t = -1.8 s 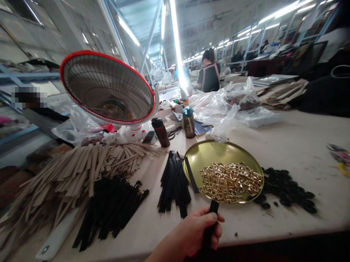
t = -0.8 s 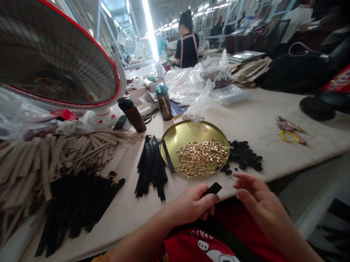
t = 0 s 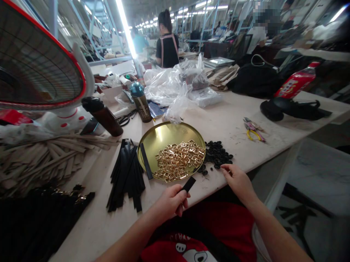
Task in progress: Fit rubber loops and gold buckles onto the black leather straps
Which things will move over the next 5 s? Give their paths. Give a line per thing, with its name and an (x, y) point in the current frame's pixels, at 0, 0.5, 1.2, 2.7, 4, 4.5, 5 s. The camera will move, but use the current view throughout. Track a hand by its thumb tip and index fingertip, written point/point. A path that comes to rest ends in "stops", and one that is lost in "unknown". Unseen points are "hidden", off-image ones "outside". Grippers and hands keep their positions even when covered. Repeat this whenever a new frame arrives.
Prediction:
black leather strap: (186, 188) (181, 193) (180, 188) (167, 199) (168, 194) (175, 200) (178, 201)
gold buckle: hidden hidden hidden (194, 159) (178, 202) (182, 192) (179, 198)
left hand: (187, 192)/(188, 197) (183, 198)/(185, 202) (181, 192)/(183, 197) (171, 195)/(177, 194) (173, 201)/(176, 202) (174, 205)/(178, 214) (177, 206)/(182, 211)
right hand: (225, 169)/(222, 168) (222, 166)/(222, 163) (216, 151)/(215, 152) (195, 160)/(197, 162) (177, 210)/(175, 191) (182, 193)/(182, 185) (181, 198)/(180, 192)

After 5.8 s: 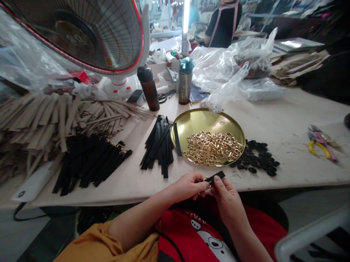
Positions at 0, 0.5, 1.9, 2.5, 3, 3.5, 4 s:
black leather strap: (212, 179) (212, 184) (207, 185) (206, 179) (210, 172) (208, 176) (207, 180)
black rubber loop: hidden hidden hidden (239, 165) (221, 174) (219, 175) (216, 177)
left hand: (210, 185)/(206, 190) (214, 189)/(205, 194) (208, 186)/(207, 189) (206, 181)/(204, 184) (210, 174)/(209, 176) (208, 179)/(207, 181) (206, 183)/(208, 187)
right hand: (215, 178)/(212, 184) (213, 186)/(211, 185) (239, 170)/(239, 171) (241, 162)/(240, 165) (225, 171)/(219, 165) (224, 178)/(222, 171) (218, 178)/(216, 172)

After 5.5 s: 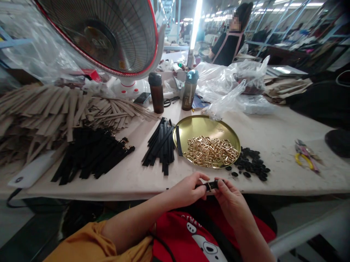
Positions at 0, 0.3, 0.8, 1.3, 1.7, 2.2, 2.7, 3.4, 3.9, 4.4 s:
black leather strap: (208, 186) (209, 183) (203, 184) (203, 189) (205, 192) (207, 186) (201, 183) (214, 188) hidden hidden
black leather strap: hidden hidden hidden hidden hidden hidden hidden hidden (187, 192) (192, 184)
gold buckle: (208, 186) (204, 182) (206, 182) (216, 185) (218, 190) (214, 185) hidden hidden (208, 173) (207, 168)
left hand: (209, 190)/(211, 183) (203, 183)/(201, 180) (205, 180)/(203, 179) (207, 199)/(207, 185) (202, 199)/(203, 197) (202, 190)/(204, 189) (199, 175)/(198, 170) (210, 186)/(215, 181) (202, 175)/(206, 174) (203, 172)/(209, 168)
right hand: (216, 182)/(214, 180) (220, 179)/(211, 178) (207, 181)/(201, 178) (209, 185)/(213, 189) (206, 190)/(208, 185) (204, 182)/(205, 182) (206, 177)/(205, 175) (202, 185)/(200, 179) (217, 175)/(215, 174) (243, 161)/(242, 159)

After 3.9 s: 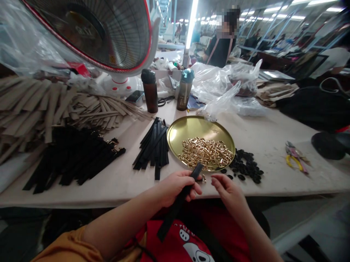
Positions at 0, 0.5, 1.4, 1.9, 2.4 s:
black leather strap: (180, 200) (186, 190) (204, 183) (200, 183) (204, 183)
black rubber loop: hidden (236, 165) (218, 179) (245, 186) (273, 182)
left hand: (197, 181)/(201, 179) (198, 177)/(204, 173) (206, 187)/(209, 191) (204, 187)/(204, 193) (207, 186)/(207, 192)
right hand: (212, 180)/(210, 178) (238, 163)/(237, 161) (221, 181)/(218, 172) (245, 187)/(247, 184) (274, 179)/(273, 183)

